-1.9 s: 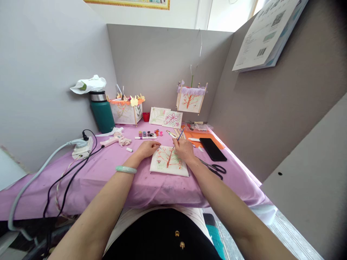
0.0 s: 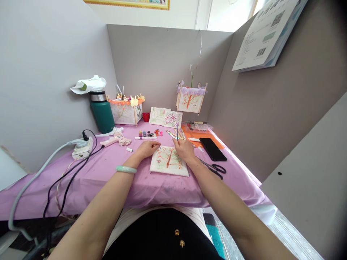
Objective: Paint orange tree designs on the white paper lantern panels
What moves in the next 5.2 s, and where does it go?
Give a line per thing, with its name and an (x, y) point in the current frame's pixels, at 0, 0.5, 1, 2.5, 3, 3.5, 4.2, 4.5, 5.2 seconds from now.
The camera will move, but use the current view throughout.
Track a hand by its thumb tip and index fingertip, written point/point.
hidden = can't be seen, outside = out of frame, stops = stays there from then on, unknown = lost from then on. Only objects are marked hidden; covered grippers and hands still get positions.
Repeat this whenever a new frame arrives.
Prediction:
right hand: (174, 139)/(177, 145) (175, 139)/(178, 143) (173, 139)/(175, 147) (168, 144)/(169, 151) (167, 145)/(168, 152) (168, 144)/(168, 151) (168, 144)/(168, 151) (171, 141)/(171, 146) (169, 143)/(170, 151)

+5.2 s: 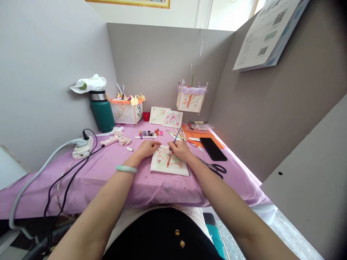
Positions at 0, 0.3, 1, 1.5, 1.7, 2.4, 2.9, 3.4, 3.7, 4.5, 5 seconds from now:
right hand: (169, 143)/(170, 150) (172, 140)/(173, 146) (172, 140)/(175, 147) (175, 138)/(176, 143) (172, 140)/(172, 147) (173, 139)/(172, 143) (167, 145)/(167, 151) (171, 141)/(172, 147) (173, 140)/(173, 145) stops

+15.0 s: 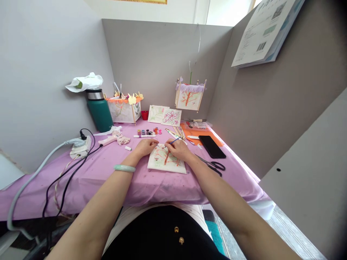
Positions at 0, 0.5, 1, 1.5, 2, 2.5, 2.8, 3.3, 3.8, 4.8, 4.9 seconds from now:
right hand: (166, 144)/(166, 146) (171, 141)/(170, 145) (169, 141)/(169, 146) (170, 139)/(171, 144) (172, 138)/(173, 142) (170, 138)/(170, 144) (168, 142)/(168, 147) stops

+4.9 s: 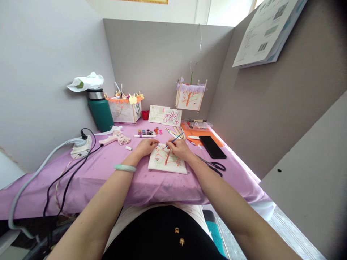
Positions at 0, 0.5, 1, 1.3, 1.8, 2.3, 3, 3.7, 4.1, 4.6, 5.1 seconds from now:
right hand: (168, 143)/(167, 147) (168, 142)/(168, 148) (168, 142)/(170, 148) (170, 139)/(171, 145) (171, 138)/(171, 144) (171, 138)/(173, 144) (173, 137)/(174, 142) (174, 137)/(176, 142) (174, 137)/(175, 141) (169, 141)/(170, 147) (169, 140)/(170, 147)

